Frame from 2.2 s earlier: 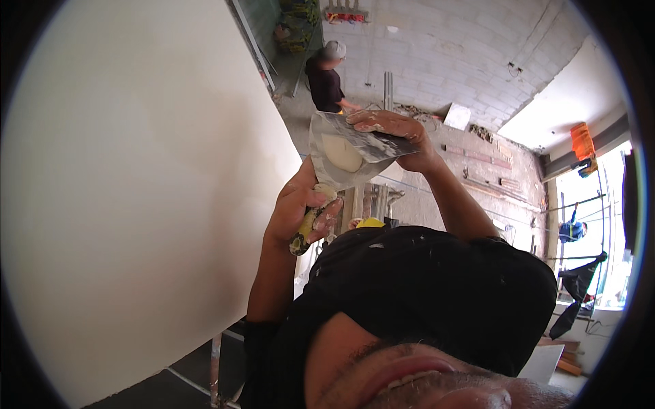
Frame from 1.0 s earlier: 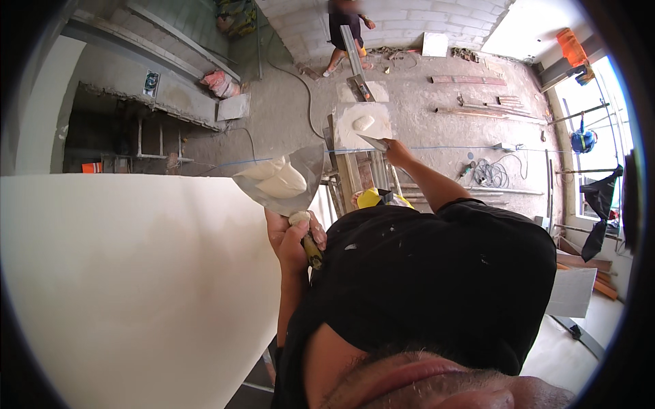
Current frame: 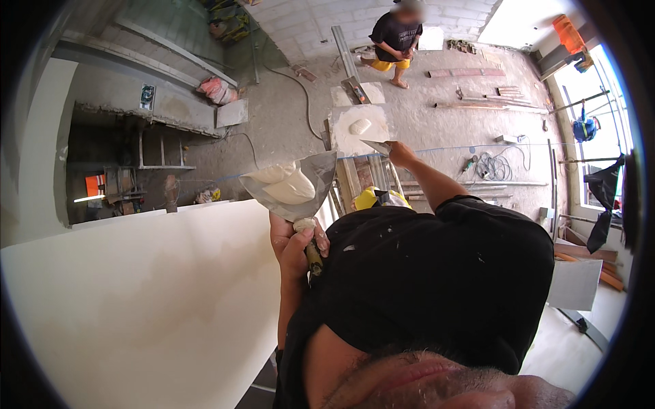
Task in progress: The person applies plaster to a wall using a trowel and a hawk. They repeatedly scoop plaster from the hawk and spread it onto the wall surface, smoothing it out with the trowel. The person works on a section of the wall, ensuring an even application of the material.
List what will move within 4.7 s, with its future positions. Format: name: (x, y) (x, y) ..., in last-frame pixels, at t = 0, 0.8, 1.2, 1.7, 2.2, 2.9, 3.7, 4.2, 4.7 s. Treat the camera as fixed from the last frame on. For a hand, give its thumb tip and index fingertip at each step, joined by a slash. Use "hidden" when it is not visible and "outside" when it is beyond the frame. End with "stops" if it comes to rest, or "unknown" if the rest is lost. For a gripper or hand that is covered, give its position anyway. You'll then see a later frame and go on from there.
wide putty knife with yellow-black handle: (290, 205) (291, 199) (299, 219) (243, 279) (253, 276) (265, 266) (265, 273) (263, 253) (258, 270)
rectangular steel plastering blade: (377, 147) (373, 147) (337, 107) hidden hidden hidden hidden hidden hidden
right hand: (393, 154)/(382, 142) (389, 152)/(380, 142) (347, 116)/(343, 110) unknown

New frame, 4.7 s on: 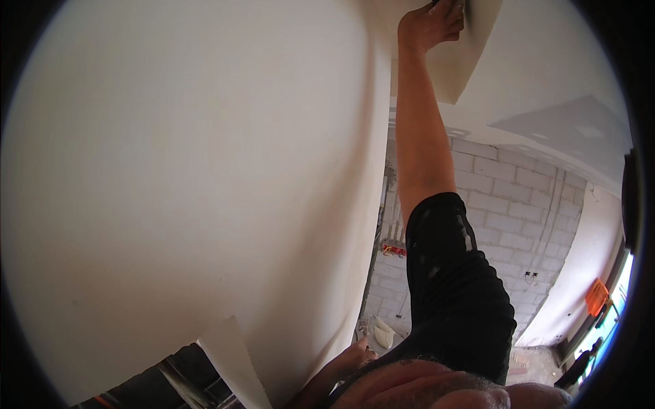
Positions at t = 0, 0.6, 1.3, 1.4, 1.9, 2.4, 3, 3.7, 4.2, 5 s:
rectangular steel plastering blade: (436, 3) outside outside outside outside outside outside outside outside (404, 160)
left hand: (375, 355)/(375, 343) (376, 355)/(378, 345) (377, 354)/(375, 347) (375, 353)/(374, 346) (380, 352)/(378, 343) (373, 342)/(374, 345) (381, 350)/(381, 344) (381, 354)/(385, 346) (388, 359)/(393, 351) (378, 367)/(378, 359)
right hand: (433, 6)/outside (434, 2)/outside outside (401, 5)/outside outside unknown

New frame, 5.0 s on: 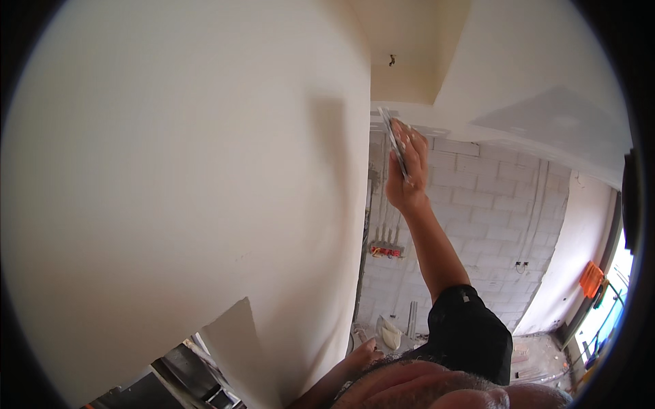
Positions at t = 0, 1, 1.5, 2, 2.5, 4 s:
wide putty knife with yellow-black handle: (387, 337) (375, 338) (379, 311) (391, 301) (385, 292) (390, 334)
rectangular steel plastering blade: (395, 145) (416, 289) (419, 285) (432, 271) (436, 263) (435, 284)
left hand: (383, 355)/(382, 348) (375, 355)/(374, 337) (383, 330)/(381, 313) (392, 317)/(389, 307) (387, 308)/(386, 293) (378, 347)/(391, 333)
right hand: (397, 146)/(394, 126) (423, 291)/(423, 290) (428, 286)/(423, 284) (439, 275)/(434, 270) (446, 269)/(441, 262) (434, 298)/(436, 285)

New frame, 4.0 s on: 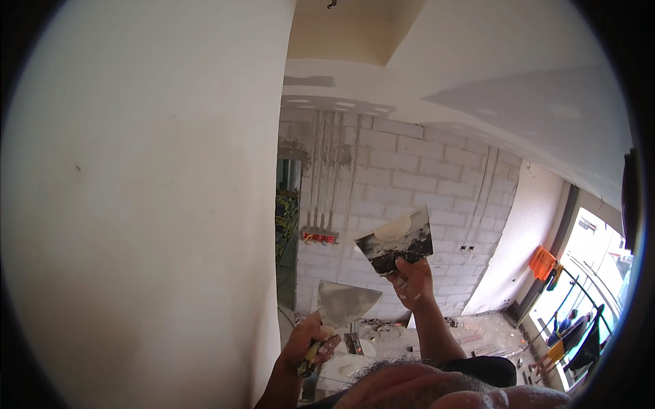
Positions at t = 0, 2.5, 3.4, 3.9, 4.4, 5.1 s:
wide putty knife with yellow-black handle: (339, 314) (355, 317) (357, 315) (357, 314) (355, 315) (362, 312)
rectangular steel plastering blade: (396, 241) outside outside outside outside outside
left hand: (324, 335)/(341, 313) (361, 340)/(346, 309) stops
right hand: (397, 261)/(397, 244) outside outside outside outside outside

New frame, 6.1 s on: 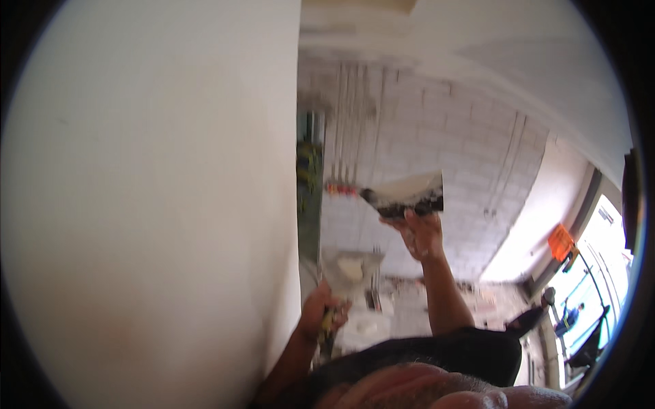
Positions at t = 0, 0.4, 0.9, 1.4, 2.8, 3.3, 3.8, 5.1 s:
wide putty knife with yellow-black handle: (344, 281) (356, 284) (349, 274) (354, 275) (414, 243) (389, 271) (415, 261) (404, 283)
rectangular steel plastering blade: (406, 196) (387, 261) (392, 253) (379, 247) (368, 266) (367, 274) (367, 272) (372, 284)
left hand: (336, 297)/(343, 273) (349, 299)/(356, 267) (351, 290)/(356, 279) (359, 291)/(365, 289) (352, 265)/(356, 262) (353, 273)/(359, 265) (353, 273)/(357, 270) (360, 297)/(368, 281)
right hand: (410, 208)/(404, 190) (391, 262)/(384, 254) (400, 260)/(390, 259) (384, 278)/(369, 278) (405, 264)/(405, 261) (398, 279)/(392, 258) (405, 283)/(404, 277) (420, 284)/(408, 291)

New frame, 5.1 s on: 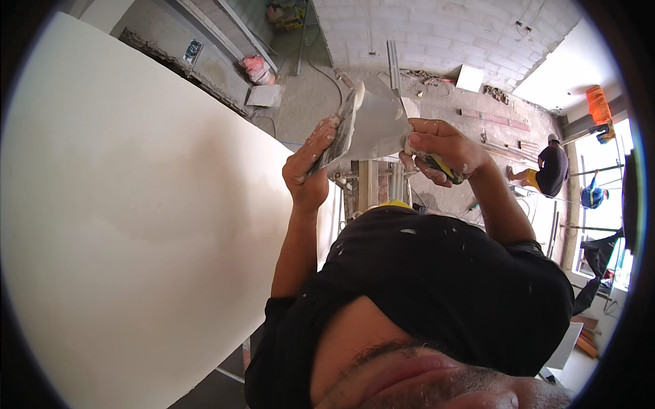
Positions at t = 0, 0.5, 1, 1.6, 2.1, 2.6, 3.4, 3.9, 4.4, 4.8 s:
wide putty knife with yellow-black handle: (387, 131) (408, 73) (369, 114) (374, 65) (326, 40) outside hidden outside (273, 371) (266, 391)
rectangular steel plastering blade: (338, 133) (348, 140) (337, 134) (355, 267) (359, 321) hidden hidden (308, 353) (279, 400) (291, 405)
left hand: (323, 154)/(328, 131) (324, 142)/(331, 125) (315, 139)/(313, 117) (334, 273)/(329, 252) (348, 333)/(342, 326) (328, 332)/(321, 324) (276, 310)/(272, 304) (317, 358)/(311, 356) (300, 391)/(296, 393) (299, 405)/outside
right hand: (412, 137)/(396, 143) (414, 109)/(406, 100) (395, 116)/(377, 104) (378, 75)/(372, 74) (319, 40)/(316, 40) (303, 1)/outside unknown

